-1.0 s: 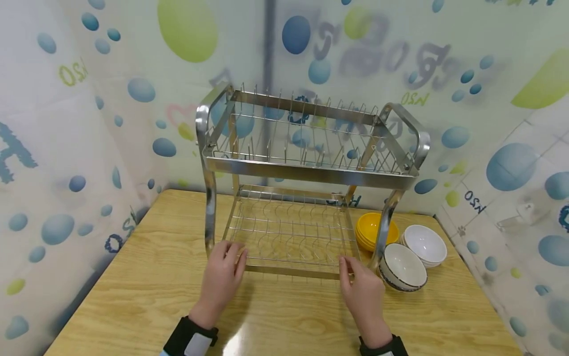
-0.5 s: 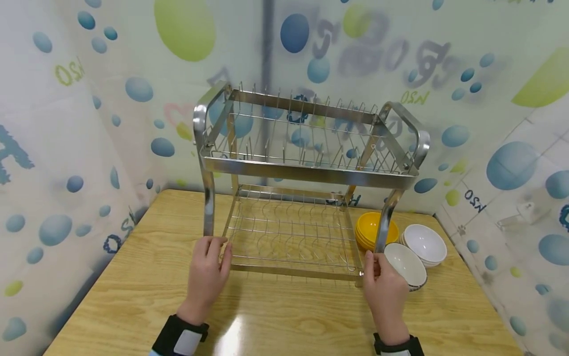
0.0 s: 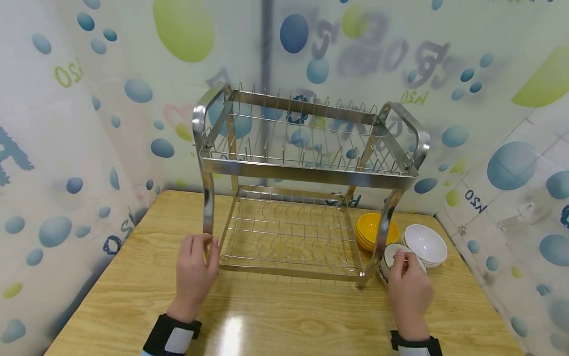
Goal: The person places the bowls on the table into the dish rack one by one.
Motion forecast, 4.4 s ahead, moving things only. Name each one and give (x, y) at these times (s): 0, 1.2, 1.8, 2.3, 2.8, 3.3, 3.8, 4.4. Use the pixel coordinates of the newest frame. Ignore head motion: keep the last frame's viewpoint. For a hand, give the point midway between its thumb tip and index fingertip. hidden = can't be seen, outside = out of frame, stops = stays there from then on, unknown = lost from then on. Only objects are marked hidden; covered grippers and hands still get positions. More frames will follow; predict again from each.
left hand: (208, 240) (190, 232) (192, 231) (192, 229) (191, 225) (207, 230) (223, 232) (232, 231)
right hand: (396, 255) (416, 287) (419, 282) (424, 275) (426, 272) (428, 268) (428, 265) (433, 259)

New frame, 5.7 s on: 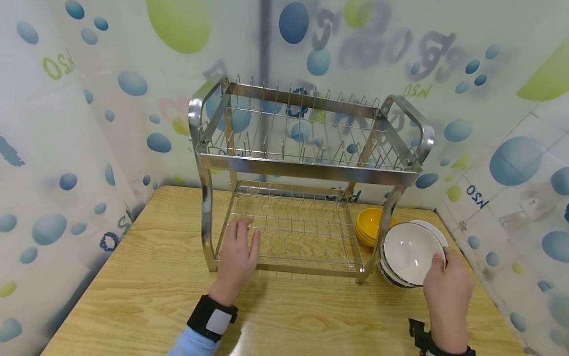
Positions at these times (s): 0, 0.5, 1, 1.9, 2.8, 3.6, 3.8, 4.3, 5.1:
white bowl with dark rim: (413, 254) (387, 255) (361, 255) (332, 254) (313, 252) (304, 252) (302, 251) (300, 250) (297, 252)
left hand: (250, 226) (255, 225) (259, 224) (269, 225) (275, 228) (284, 234) stops
right hand: (439, 251) (409, 248) (381, 246) (349, 243) (330, 239) (319, 237) (319, 237) (315, 237) (312, 237)

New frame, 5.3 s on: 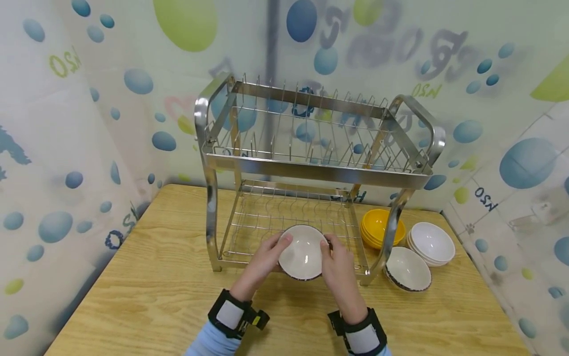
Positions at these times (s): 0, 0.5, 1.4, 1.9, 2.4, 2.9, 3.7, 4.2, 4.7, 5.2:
white bowl with dark rim: (302, 252) (300, 252) (292, 246) (288, 242) (285, 241) (282, 239) (278, 236) (279, 217) (286, 200) (280, 197)
left hand: (287, 234) (285, 234) (273, 228) (268, 225) (266, 224) (263, 222) (260, 221) (262, 200) (273, 181) (268, 179)
right hand: (317, 239) (315, 237) (350, 232) (380, 236) (382, 244) (376, 247) stops

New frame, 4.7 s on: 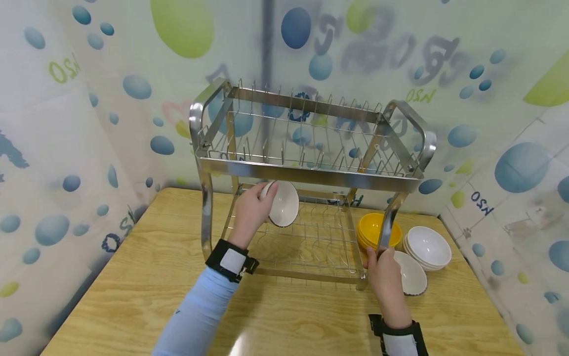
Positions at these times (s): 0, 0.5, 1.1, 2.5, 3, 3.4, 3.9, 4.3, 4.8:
white bowl with dark rim: (281, 204) (275, 200) (265, 195) stops
left hand: (268, 185) (264, 183) (255, 168) (256, 186) stops

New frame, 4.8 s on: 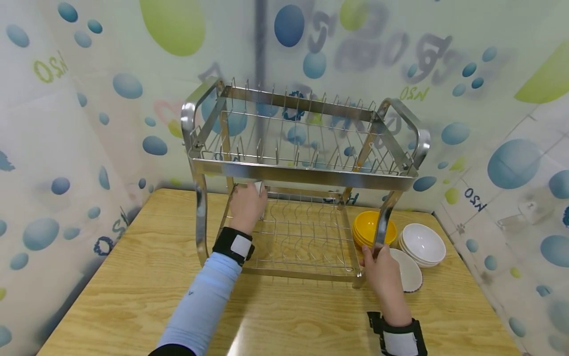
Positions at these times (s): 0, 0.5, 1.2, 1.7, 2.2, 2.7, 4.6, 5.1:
left hand: (253, 189) (265, 186) (264, 204) (260, 214) (252, 218) (243, 218) (237, 218) (242, 219)
right hand: (363, 251) (364, 244) (377, 239) (390, 241) (399, 246) (409, 254) unknown

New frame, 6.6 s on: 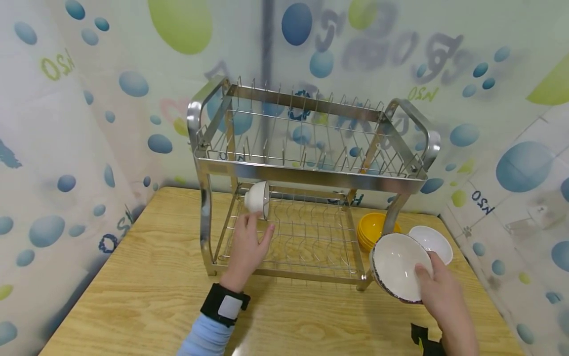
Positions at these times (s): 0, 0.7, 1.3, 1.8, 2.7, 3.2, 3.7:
white bowl with dark rim: (402, 268) (365, 265) (344, 262) (331, 260) (317, 254) (309, 254) (307, 254)
left hand: (263, 219) (274, 221) (285, 223) (291, 226) (297, 229) (296, 231) (291, 229)
right hand: (415, 256) (379, 253) (359, 250) (346, 247) (329, 239) (322, 239) (320, 239)

